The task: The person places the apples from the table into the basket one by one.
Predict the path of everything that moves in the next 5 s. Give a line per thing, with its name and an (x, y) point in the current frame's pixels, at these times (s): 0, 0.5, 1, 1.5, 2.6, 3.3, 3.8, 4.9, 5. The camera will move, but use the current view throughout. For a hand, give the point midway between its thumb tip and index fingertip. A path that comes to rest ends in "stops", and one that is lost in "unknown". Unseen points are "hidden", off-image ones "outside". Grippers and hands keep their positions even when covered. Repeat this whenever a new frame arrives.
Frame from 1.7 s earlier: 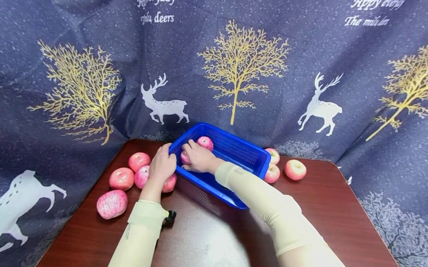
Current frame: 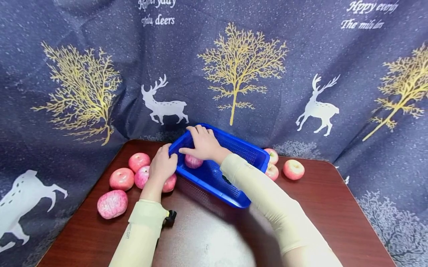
right hand: (183, 139) (193, 126) (210, 121) (235, 118) (271, 139) (287, 147) (291, 149) (301, 149) (302, 149)

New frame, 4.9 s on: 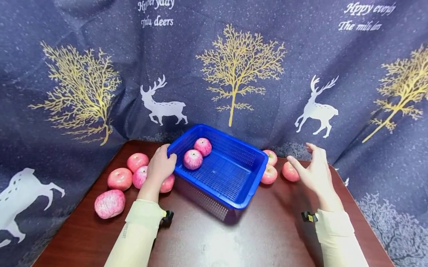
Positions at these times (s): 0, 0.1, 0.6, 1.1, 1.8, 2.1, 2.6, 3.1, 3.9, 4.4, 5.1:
right hand: (299, 150) (300, 150) (303, 152) (304, 154) (301, 159) (298, 161) (295, 164) (292, 165) (290, 167) (289, 168) (290, 171)

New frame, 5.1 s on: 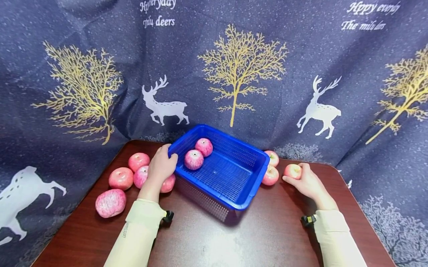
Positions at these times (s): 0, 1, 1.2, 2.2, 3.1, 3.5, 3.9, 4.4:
red-yellow apple: (293, 173) (293, 174) (293, 174) (299, 169) (297, 165) (296, 162) (295, 159) (280, 147)
right hand: (292, 172) (290, 171) (290, 171) (297, 166) (295, 162) (294, 159) (293, 156) (276, 145)

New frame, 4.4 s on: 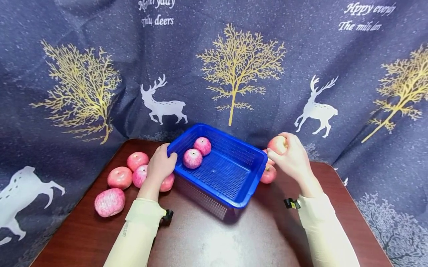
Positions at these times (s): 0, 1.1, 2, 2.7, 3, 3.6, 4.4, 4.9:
red-yellow apple: (278, 146) (241, 125) (223, 123) (217, 133) (217, 137) (215, 140) (215, 146) (215, 149)
right hand: (274, 143) (237, 123) (219, 122) (213, 132) (212, 136) (211, 142) (210, 147) (211, 150)

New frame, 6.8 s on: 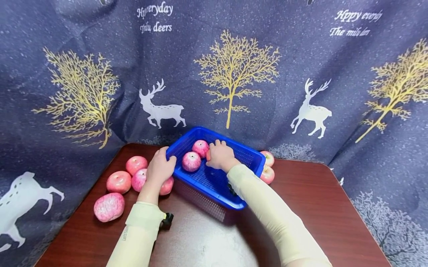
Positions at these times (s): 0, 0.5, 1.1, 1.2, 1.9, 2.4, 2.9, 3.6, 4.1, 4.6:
right hand: (208, 158) (209, 156) (208, 152) (207, 148) (216, 126) (236, 121) (249, 128) (264, 138) (267, 145) (273, 144)

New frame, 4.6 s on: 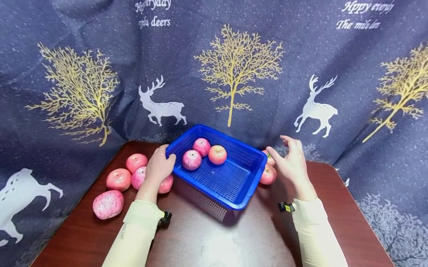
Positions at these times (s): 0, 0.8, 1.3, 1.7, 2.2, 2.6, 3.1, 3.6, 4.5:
right hand: (275, 143) (275, 155) (269, 162) (268, 165) (263, 168) (262, 168) (260, 170) (255, 178) (253, 178)

